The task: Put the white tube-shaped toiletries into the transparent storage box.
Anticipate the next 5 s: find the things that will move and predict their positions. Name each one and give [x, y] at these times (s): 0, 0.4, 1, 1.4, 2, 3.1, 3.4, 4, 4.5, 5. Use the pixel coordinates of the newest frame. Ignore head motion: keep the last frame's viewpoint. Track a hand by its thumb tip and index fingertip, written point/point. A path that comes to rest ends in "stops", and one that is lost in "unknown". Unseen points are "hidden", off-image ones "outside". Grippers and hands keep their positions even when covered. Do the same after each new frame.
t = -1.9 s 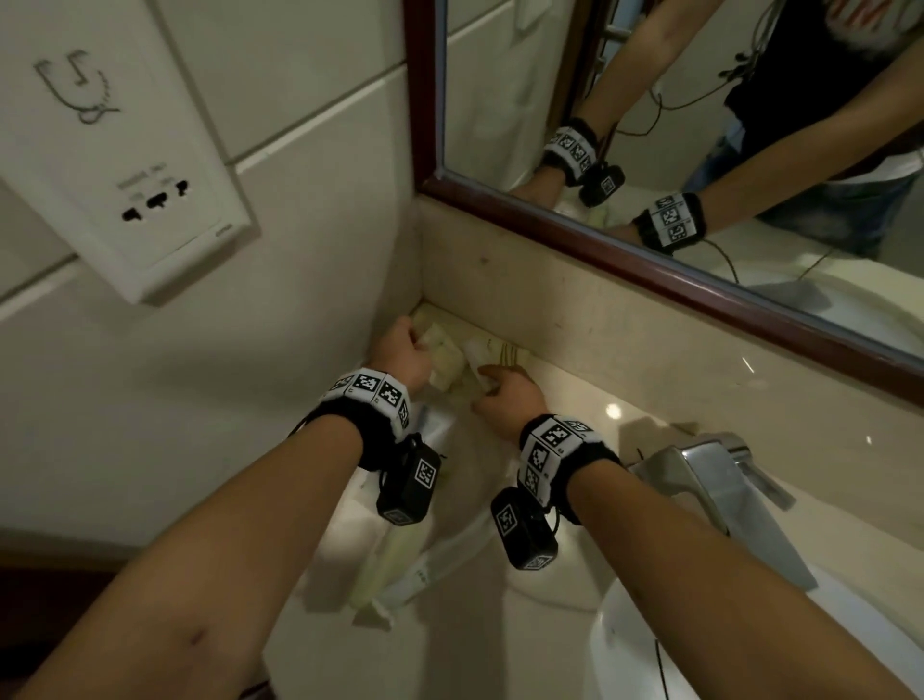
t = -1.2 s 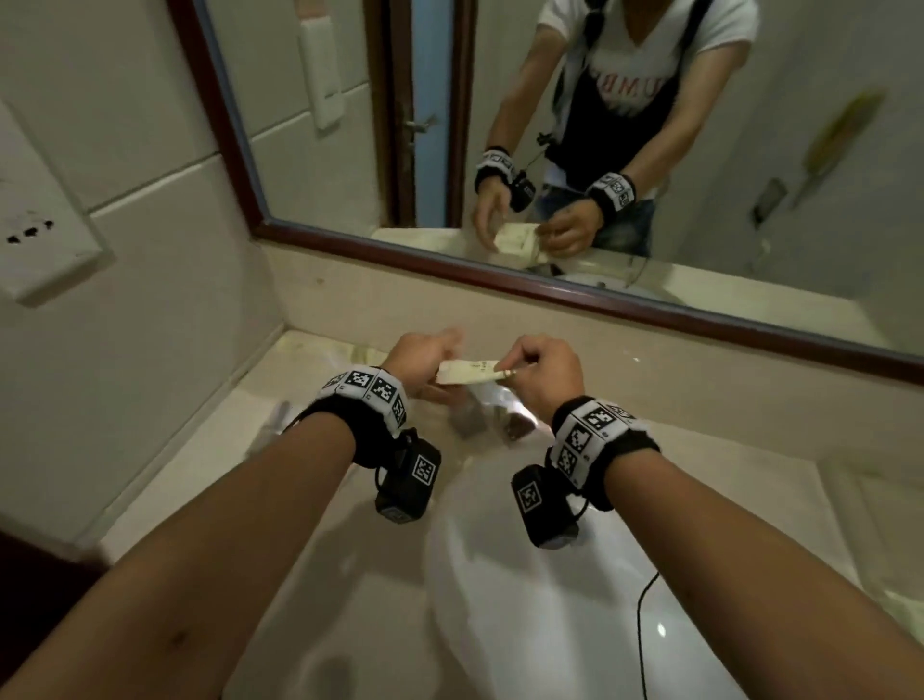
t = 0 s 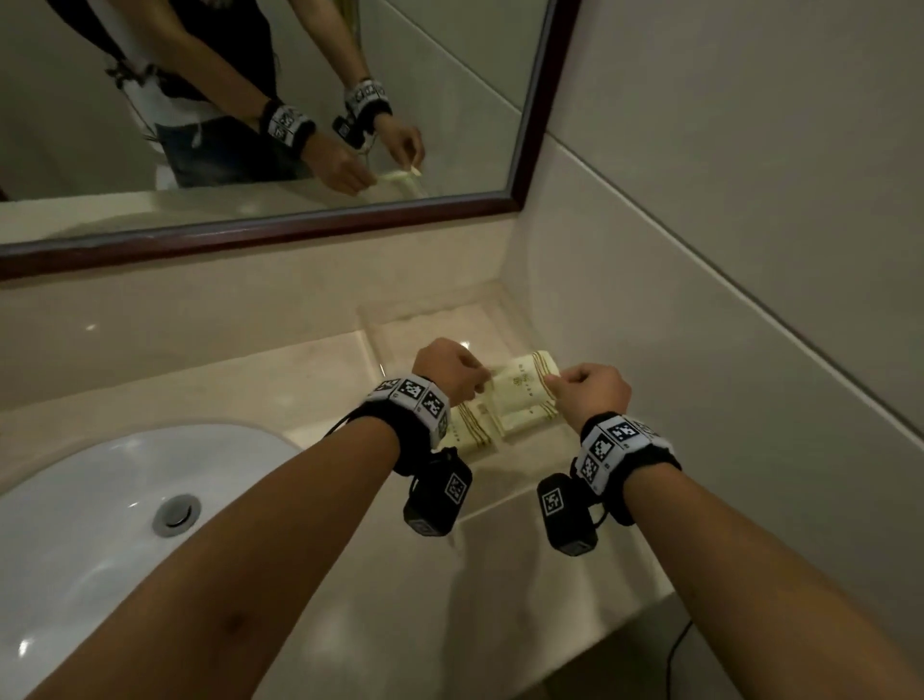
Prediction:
small cream packet with gold stripes: [520, 384] [521, 403] [515, 409] [518, 397] [517, 407] [509, 407] hidden hidden hidden hidden
left hand: [489, 370]/[483, 382] [504, 384]/[490, 393] [491, 397]/[478, 401] [518, 400]/[509, 380] [503, 413]/[500, 400] [483, 387]/[482, 383] [371, 378]/[372, 385] outside outside outside
right hand: [549, 374]/[553, 382] [556, 393]/[551, 397] [549, 397]/[551, 400] [528, 398]/[520, 382] [526, 415]/[531, 383] [536, 399]/[518, 365] [440, 356]/[422, 342] outside outside outside

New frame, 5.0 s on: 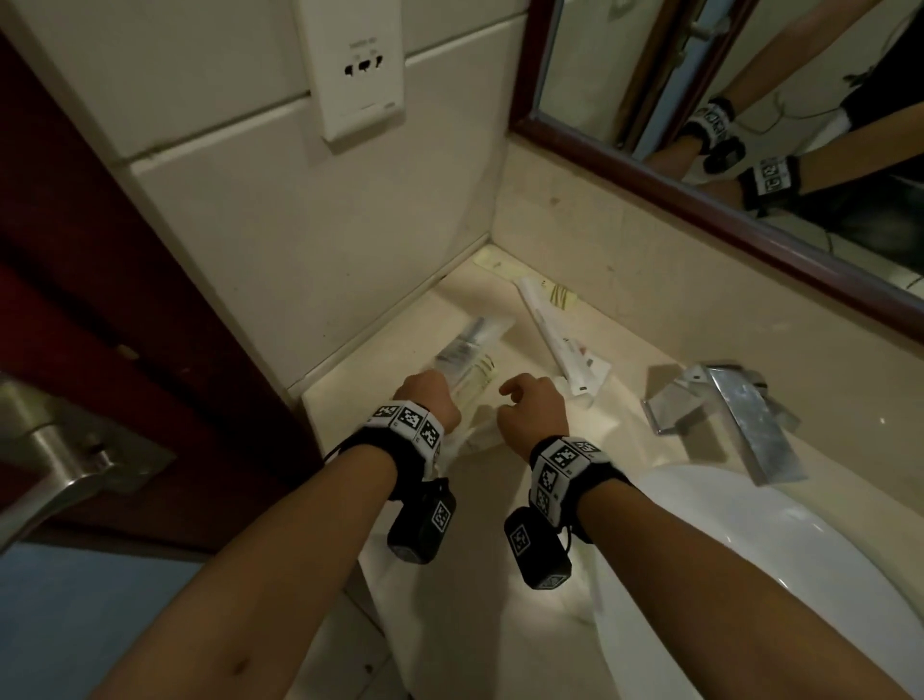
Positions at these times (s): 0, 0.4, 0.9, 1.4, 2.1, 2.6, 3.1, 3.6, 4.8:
long cream packet with gold stripes: [471, 381] [525, 374] outside outside outside outside outside hidden hidden
left hand: [447, 412]/[440, 413] [500, 396]/[498, 393] [872, 539]/[881, 483] outside outside outside outside outside [511, 276]/[520, 266]
right hand: [508, 409]/[503, 391] [554, 351]/[556, 349] outside outside outside outside outside outside [555, 302]/[556, 279]

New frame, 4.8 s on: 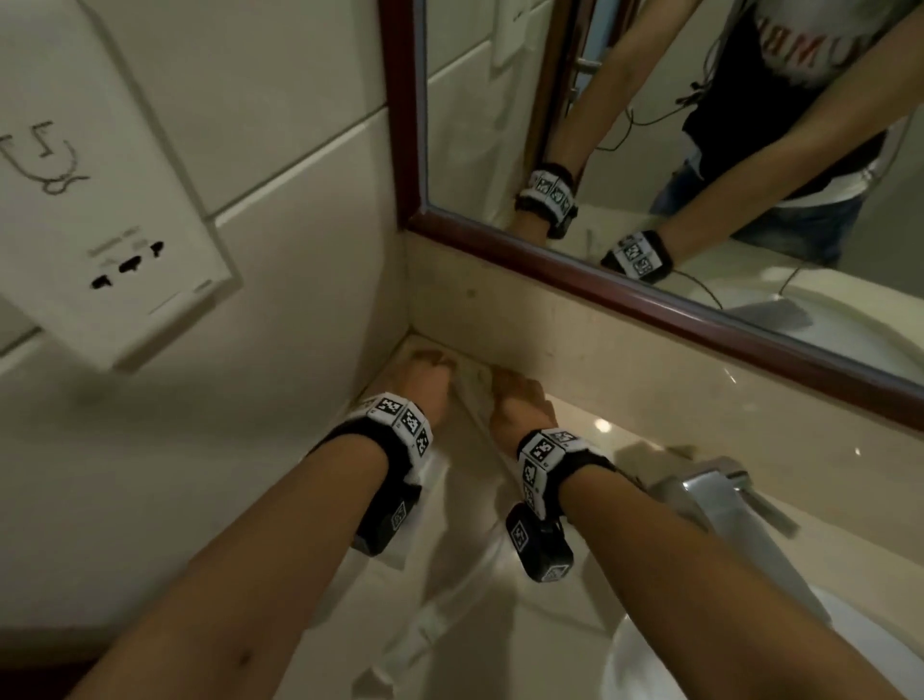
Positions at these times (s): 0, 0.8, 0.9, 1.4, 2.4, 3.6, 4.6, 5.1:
long cream packet with gold stripes: [471, 372] [471, 384] [475, 386] [764, 509] outside outside outside outside
left hand: [441, 382]/[450, 362] [417, 389]/[429, 369] [427, 379]/[432, 371] [700, 494]/[713, 479] outside outside outside outside
right hand: [496, 403]/[493, 369] [511, 401]/[512, 397] [530, 401]/[526, 393] [864, 542]/[864, 519] outside outside outside outside

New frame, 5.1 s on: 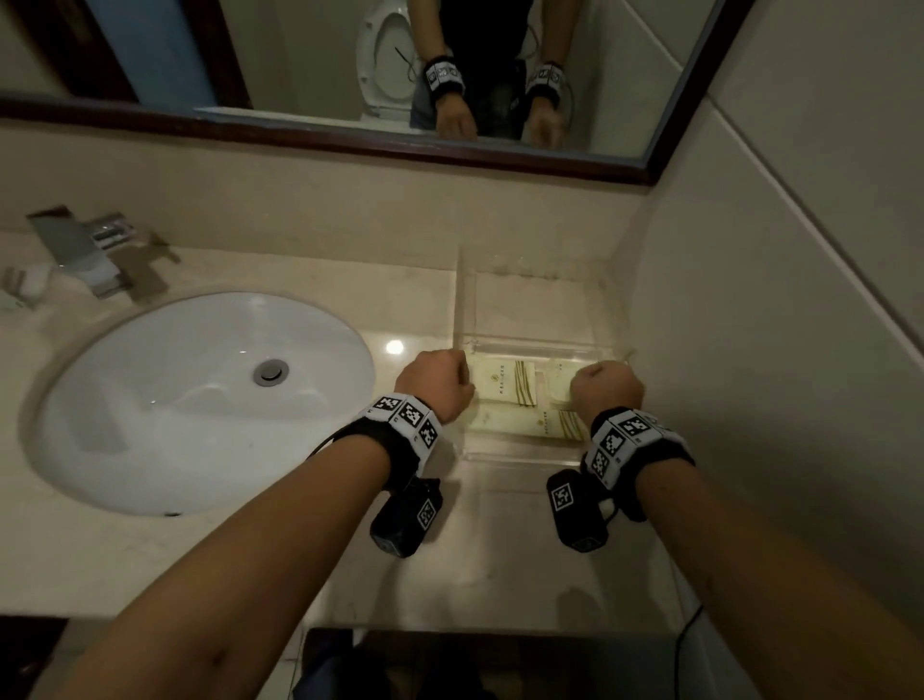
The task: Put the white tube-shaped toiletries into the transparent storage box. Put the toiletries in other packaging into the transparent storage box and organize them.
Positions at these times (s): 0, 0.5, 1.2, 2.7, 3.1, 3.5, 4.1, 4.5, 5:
long white toiletry packet: hidden outside outside [438, 320] [520, 342] [567, 377] [545, 440] stops
left hand: [468, 383]/[464, 383] [74, 324]/[65, 327] outside [359, 329]/[356, 315] [433, 325]/[434, 325] [498, 363]/[497, 366] [478, 423]/[476, 422] [474, 415]/[475, 410] [518, 436]/[514, 424]
right hand: [594, 378]/[588, 385] [197, 266]/[196, 274] outside [557, 313]/[557, 315] [639, 350]/[632, 354] [643, 372]/[644, 384] [629, 430]/[639, 435] [617, 435]/[617, 435] [592, 430]/[583, 429]

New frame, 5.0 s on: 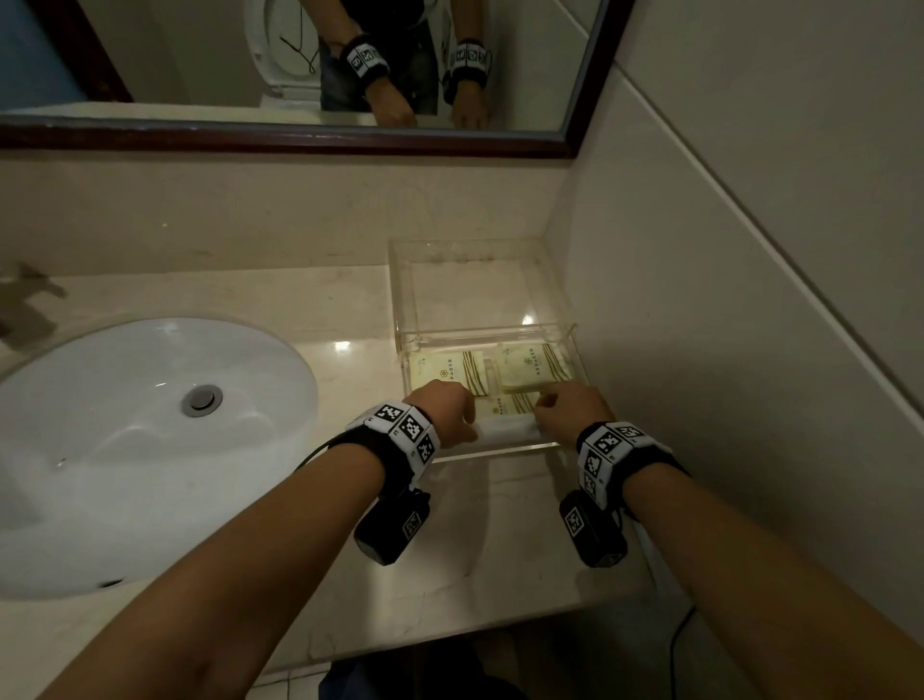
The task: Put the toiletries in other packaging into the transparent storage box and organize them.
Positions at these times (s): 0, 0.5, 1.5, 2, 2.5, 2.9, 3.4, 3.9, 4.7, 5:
long white toiletry packet: [505, 429] [500, 429] hidden hidden hidden hidden hidden [485, 440] hidden hidden
long white toiletry packet: outside outside outside outside outside outside [252, 348] [493, 400] [498, 428] [499, 429]
left hand: [474, 429]/[468, 417] [458, 430]/[458, 428] outside outside outside outside [124, 347]/[122, 343] [399, 389]/[397, 398] [424, 428]/[409, 418] [417, 430]/[410, 428]
right hand: [545, 410]/[536, 410] [541, 415]/[534, 415] [19, 273]/[26, 282] outside outside outside [294, 355]/[306, 357] [582, 400]/[571, 398] [579, 415]/[584, 403] [576, 418]/[587, 405]

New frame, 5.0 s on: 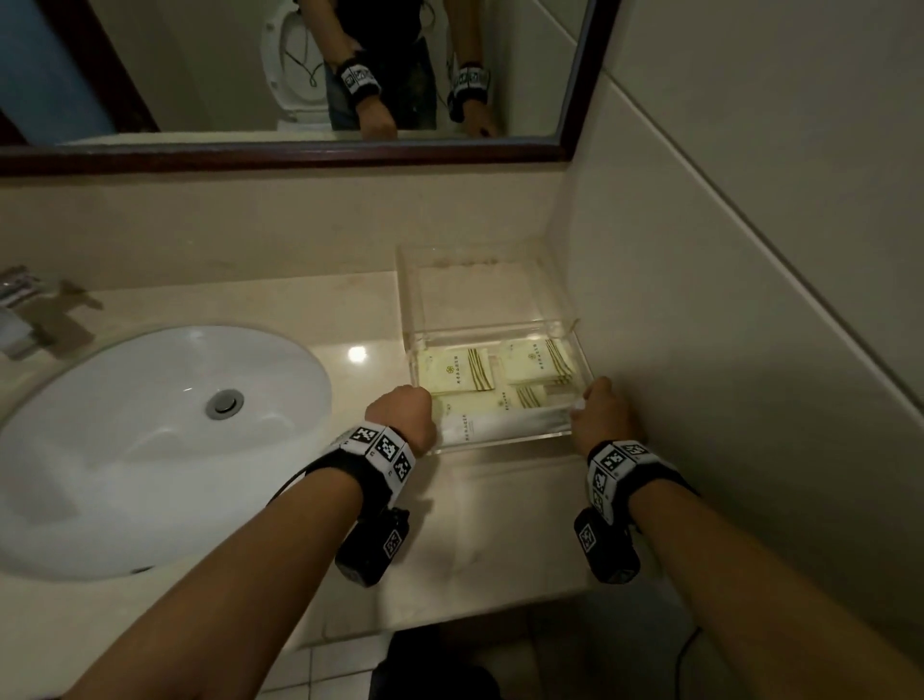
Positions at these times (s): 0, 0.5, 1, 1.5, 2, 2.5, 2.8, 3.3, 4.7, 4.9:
long white toiletry packet: [505, 421] [501, 427] [478, 427] stops
razor in translucent wrapper: outside outside outside outside outside outside outside [121, 259] [483, 386] [477, 392]
left hand: [425, 423]/[419, 422] [467, 428]/[470, 411] [429, 395]/[424, 379] outside/[3, 403] outside outside outside [25, 279]/[21, 272] [421, 387]/[419, 395] [414, 391]/[411, 393]
right hand: [580, 409]/[591, 397] [534, 418]/[523, 406] [507, 394]/[502, 377] [83, 350]/[62, 351] outside outside outside [145, 251]/[167, 249] [530, 384]/[533, 384] [519, 391]/[533, 381]

